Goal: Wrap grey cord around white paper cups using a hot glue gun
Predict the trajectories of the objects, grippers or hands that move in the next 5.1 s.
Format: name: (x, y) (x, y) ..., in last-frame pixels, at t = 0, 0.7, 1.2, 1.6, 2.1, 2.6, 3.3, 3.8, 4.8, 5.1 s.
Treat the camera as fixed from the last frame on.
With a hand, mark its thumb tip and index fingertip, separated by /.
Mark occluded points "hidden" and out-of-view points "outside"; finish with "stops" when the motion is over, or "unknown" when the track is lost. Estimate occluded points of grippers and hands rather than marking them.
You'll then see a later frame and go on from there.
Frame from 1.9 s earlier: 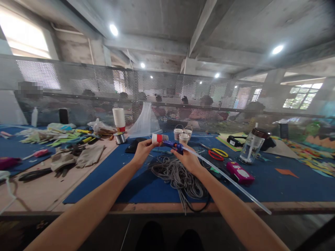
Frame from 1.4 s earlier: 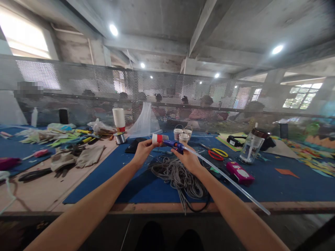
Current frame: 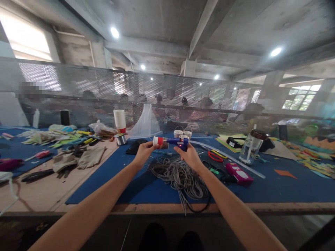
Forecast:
white paper cup with red band and grey cord wrapping: (160, 143) (157, 142) (157, 143) (157, 141) (160, 142) (163, 146) (165, 149) stops
blue hot glue gun: (180, 143) (183, 147) (183, 150) (185, 152) (185, 152) hidden hidden hidden hidden hidden
left hand: (161, 145)/(161, 144) (155, 142)/(156, 143) (156, 142)/(157, 144) (156, 142)/(157, 141) (159, 143)/(161, 143) (163, 146)/(164, 147) (164, 149)/(166, 149) stops
right hand: (176, 147)/(177, 147) (181, 149)/(187, 155) (184, 151)/(191, 153) (159, 153)/(160, 154) (165, 148)/(165, 152) (171, 143)/(171, 144) (173, 142)/(172, 143) stops

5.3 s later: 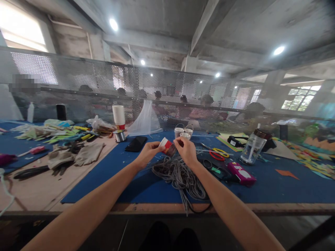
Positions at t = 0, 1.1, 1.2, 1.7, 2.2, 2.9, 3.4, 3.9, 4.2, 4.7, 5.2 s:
white paper cup with red band and grey cord wrapping: (167, 146) (167, 147) (167, 147) (165, 143) (163, 144) (164, 140) stops
blue hot glue gun: hidden hidden hidden hidden hidden hidden hidden (189, 152) (186, 150) (188, 138) (184, 133)
left hand: (166, 147)/(168, 147) (166, 148)/(168, 150) (167, 148)/(169, 149) (163, 144)/(165, 144) (161, 142)/(164, 142) (163, 142)/(164, 142) (163, 140)/(163, 141) (163, 142)/(163, 140) (162, 141)/(162, 140) stops
right hand: (175, 141)/(175, 142) (175, 142)/(175, 145) (175, 143)/(175, 145) (177, 138)/(174, 139) (168, 150)/(170, 139) (174, 143)/(174, 140) (178, 140)/(176, 141) (190, 148)/(193, 150) (186, 152)/(193, 157) (188, 141)/(188, 143) (184, 142)/(185, 143)

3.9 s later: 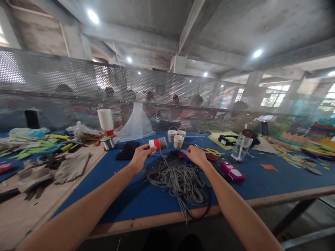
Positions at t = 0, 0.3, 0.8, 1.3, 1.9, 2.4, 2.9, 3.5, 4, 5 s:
blue hot glue gun: (184, 155) (181, 153) (182, 142) (179, 138) (177, 143) (175, 146) stops
right hand: (185, 152)/(188, 153) (181, 156)/(187, 160) (183, 144)/(183, 147) (179, 147)/(180, 148) (175, 150)/(173, 149) (172, 151)/(173, 149) stops

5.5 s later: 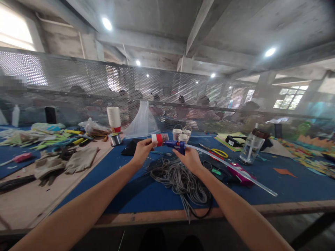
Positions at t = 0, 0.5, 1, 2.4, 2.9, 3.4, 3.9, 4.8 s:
white paper cup with red band and grey cord wrapping: (160, 140) (160, 140) (159, 142) (160, 141) (160, 140) (161, 142) (162, 144) (165, 147)
left hand: (158, 142)/(159, 142) (158, 141)/(159, 142) (159, 141)/(160, 142) (160, 142)/(160, 142) (159, 142)/(159, 142) (160, 142)/(160, 143) (161, 144)/(162, 144) (163, 148)/(164, 150)
right hand: (174, 150)/(177, 148) (174, 150)/(177, 148) (176, 147)/(179, 145) (179, 146)/(179, 147) (161, 152)/(160, 152) (169, 146)/(168, 149) (168, 142)/(167, 143) (171, 141)/(169, 142)

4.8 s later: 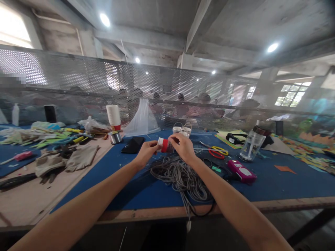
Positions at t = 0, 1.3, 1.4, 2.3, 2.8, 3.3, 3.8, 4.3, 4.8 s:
right hand: (171, 139)/(169, 140) (172, 139)/(171, 140) (172, 139)/(171, 140) (173, 140)/(172, 141) (173, 141)/(172, 142) (173, 141)/(173, 143) (174, 139)/(173, 142) (170, 142)/(171, 138) (168, 147)/(170, 136)

